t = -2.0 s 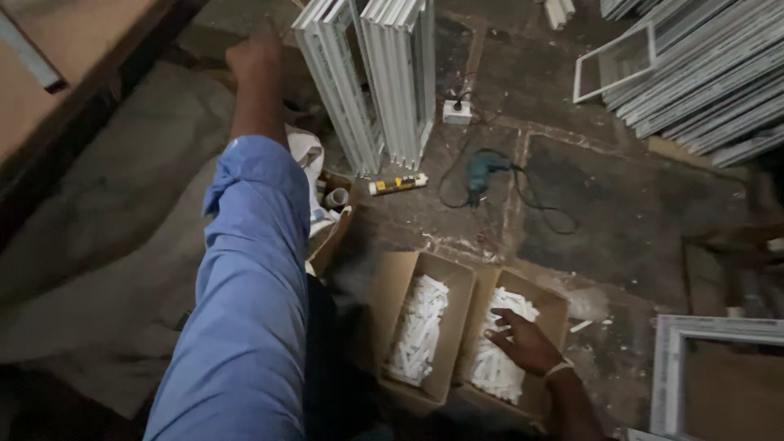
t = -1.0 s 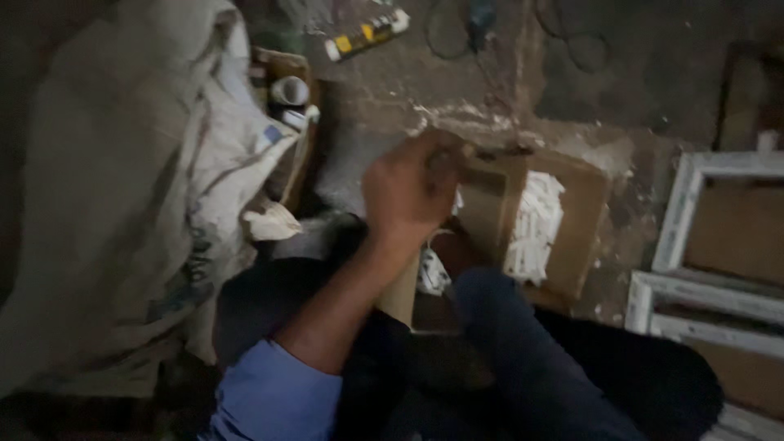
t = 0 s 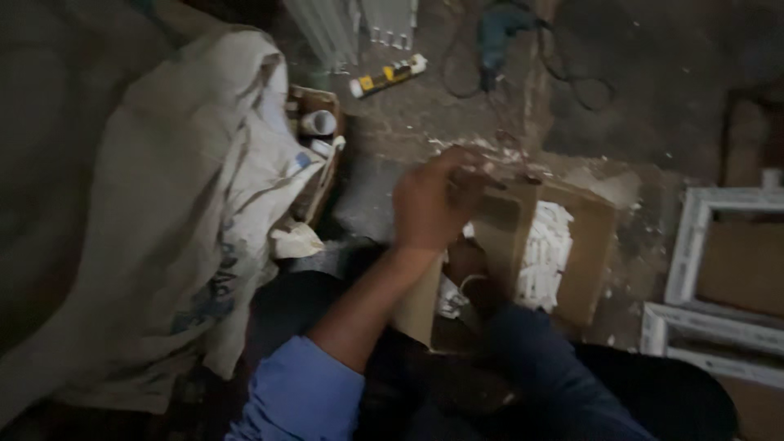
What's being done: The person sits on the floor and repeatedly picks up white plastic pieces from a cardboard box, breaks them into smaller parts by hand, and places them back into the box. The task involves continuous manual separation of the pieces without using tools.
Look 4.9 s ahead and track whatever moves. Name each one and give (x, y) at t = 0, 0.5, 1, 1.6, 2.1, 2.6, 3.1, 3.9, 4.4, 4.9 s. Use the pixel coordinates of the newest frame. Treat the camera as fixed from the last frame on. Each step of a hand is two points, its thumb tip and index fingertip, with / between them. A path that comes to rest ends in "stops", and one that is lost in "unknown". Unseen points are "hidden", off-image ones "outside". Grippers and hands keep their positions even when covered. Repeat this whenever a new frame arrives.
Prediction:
bunch of white plastic pieces: hidden (503, 268) (492, 283) (507, 276) (504, 254) (524, 260) (494, 265) (523, 268) (478, 280) (476, 279)
left hand: (481, 178)/(479, 159) (506, 238)/(482, 193) (477, 256)/(470, 243) (501, 273)/(501, 254) (507, 291)/(497, 247) (509, 292)/(501, 254) (485, 301)/(466, 282) (450, 227)/(464, 243) (475, 248)/(467, 234) (484, 255)/(444, 233)
right hand: (431, 264)/(435, 235) (494, 262)/(498, 228) (502, 268)/(513, 243) (515, 264)/(524, 244) (520, 249)/(521, 235) (534, 252)/(529, 236) (486, 270)/(492, 254) (520, 238)/(515, 238) (485, 251)/(498, 227) (505, 261)/(471, 248)

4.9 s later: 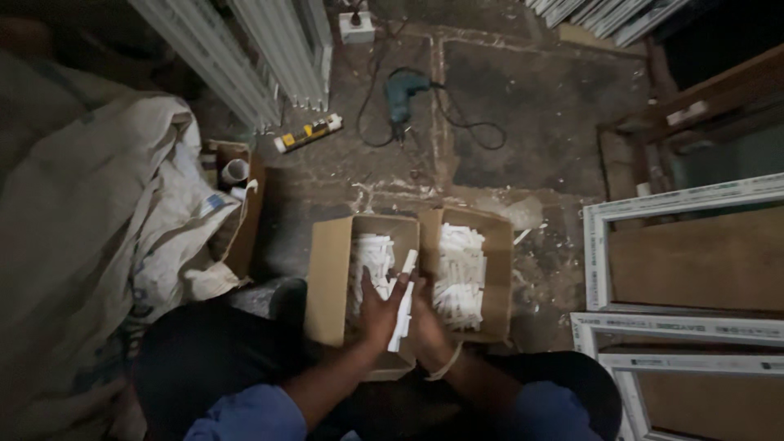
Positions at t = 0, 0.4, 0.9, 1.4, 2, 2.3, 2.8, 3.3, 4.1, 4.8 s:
bunch of white plastic pieces: (402, 304) (409, 307) (403, 296) (411, 311) (403, 316) (416, 306) (404, 293) (396, 292) (391, 280) (391, 277)
left hand: (405, 278)/(370, 265) (418, 289)/(409, 276) (417, 280)/(413, 269) (431, 294)/(430, 279) (420, 294)/(426, 274) (435, 294)/(431, 270) (426, 274)/(409, 258) (414, 277)/(406, 261) (413, 266)/(405, 246) (419, 281)/(415, 247)
right hand: (423, 281)/(395, 275) (429, 284)/(425, 258) (422, 272)/(408, 258) (430, 267)/(423, 259) (474, 254)/(485, 245) (479, 259)/(490, 246) (435, 274)/(432, 267) (421, 290)/(421, 280) (484, 273)/(479, 277) (433, 274)/(428, 278)

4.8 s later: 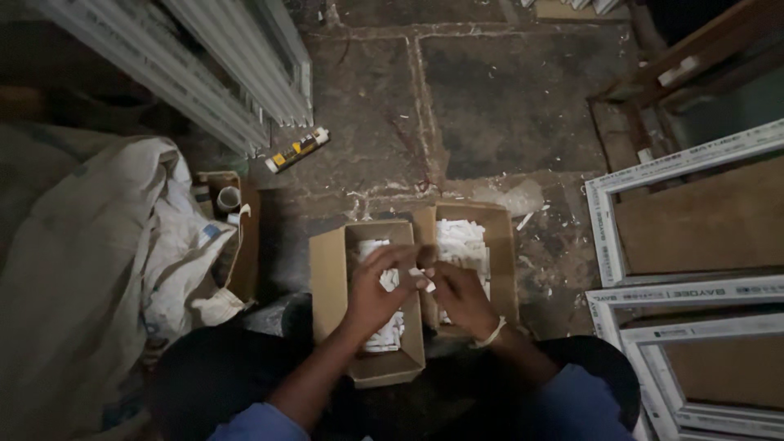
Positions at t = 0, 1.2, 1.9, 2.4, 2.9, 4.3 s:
bunch of white plastic pieces: (390, 281) (380, 279) (382, 290) (393, 320) (395, 316) hidden
white plastic strip: (423, 279) (403, 262) (405, 275) (414, 297) stops
left hand: (418, 281)/(410, 248) (404, 275)/(398, 242) (407, 284)/(410, 248) (411, 356)/(420, 249) (423, 337)/(416, 240) (419, 346)/(419, 245)
right hand: (432, 272)/(429, 277) (410, 281)/(404, 286) (413, 284)/(404, 279) (423, 289)/(415, 297) (427, 284)/(408, 275) (412, 305)/(396, 298)

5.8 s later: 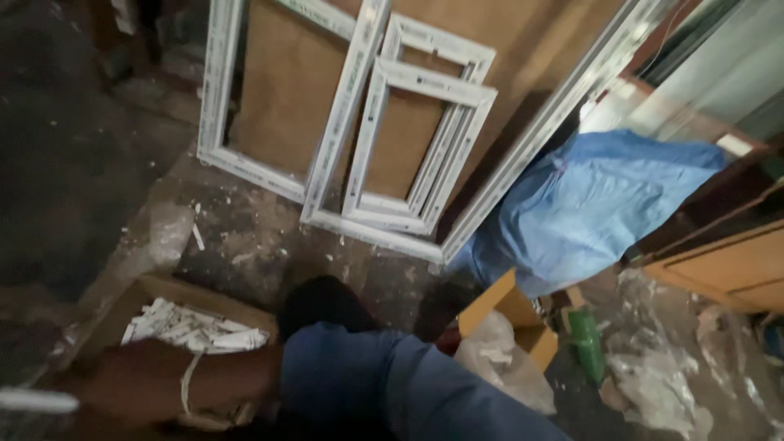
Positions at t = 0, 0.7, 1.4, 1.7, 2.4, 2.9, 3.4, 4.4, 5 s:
left hand: (213, 411)/(147, 396) outside (251, 433)/(220, 428) (250, 434)/(223, 427) outside/(205, 432) outside outside outside outside
right hand: (63, 429)/(36, 396) outside outside outside outside (154, 357)/(137, 322) (357, 322)/(363, 308) (376, 344)/(382, 328) (357, 255)/(361, 236)

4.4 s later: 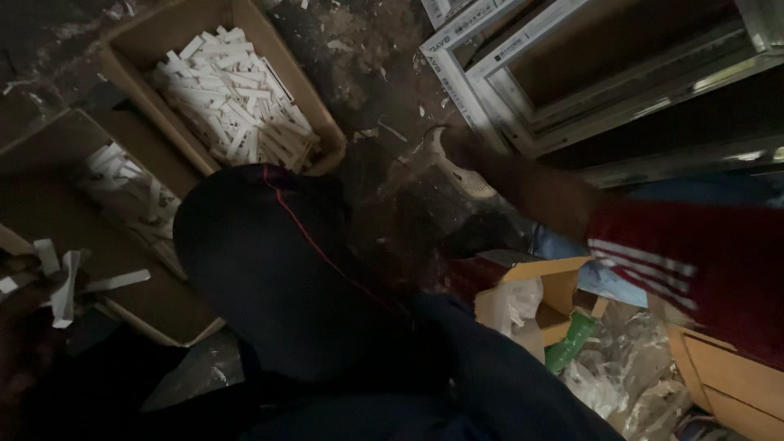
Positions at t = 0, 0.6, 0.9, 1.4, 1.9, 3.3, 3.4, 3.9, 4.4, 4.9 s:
bunch of white plastic pieces: (64, 284) (75, 281) (85, 280) (80, 265) (84, 222) (121, 210) (140, 210) (80, 228) (46, 248) (73, 265)
white plastic strip: hidden hidden hidden hidden hidden hidden hidden (132, 160) (82, 172) (114, 202)
left hand: (67, 295)/(61, 280) (63, 277)/(58, 263) (73, 275)/(70, 268) (66, 261)/(64, 249) (78, 204)/(69, 176) (94, 184)/(104, 154) (126, 187)/(123, 154) (110, 191)/(99, 169) (57, 201)/outside (95, 210)/(50, 172)
right hand: (409, 224)/(422, 213) (451, 129)/(469, 112) (368, 148)/(379, 128) (432, 56)/(456, 22) (441, 31)/outside (267, 96)/(249, 39) (220, 127)/(199, 85) (156, 130)/(148, 113) (139, 165)/(112, 148) (162, 214)/(121, 181)

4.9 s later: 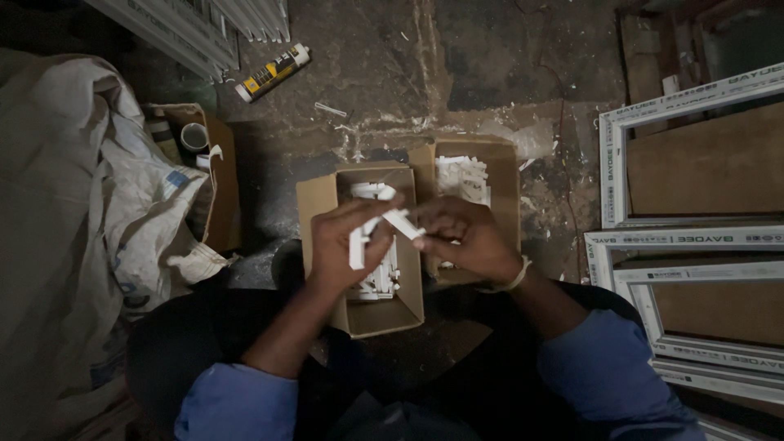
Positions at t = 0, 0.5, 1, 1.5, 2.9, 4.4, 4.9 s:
bunch of white plastic pieces: (359, 244) (382, 244) (346, 214) (364, 220) (364, 229) (395, 266) (391, 242)
white plastic strip: (404, 224) (418, 248) (446, 199) hidden hidden hidden hidden
white plastic strip: hidden hidden (393, 204) (414, 222) (421, 208) (412, 240) (425, 269)
left hand: (390, 222)/(398, 194) (405, 238)/(414, 217) (368, 198)/(371, 194) (395, 213)/(391, 201) (408, 226)/(403, 192) (413, 254)/(404, 231) (429, 232)/(421, 233)
right hand: (419, 246)/(414, 216) (430, 237)/(422, 222) (453, 205)/(465, 206) (466, 206)/(473, 202) (454, 203)/(447, 210) (425, 258)/(424, 245) (436, 237)/(435, 255)

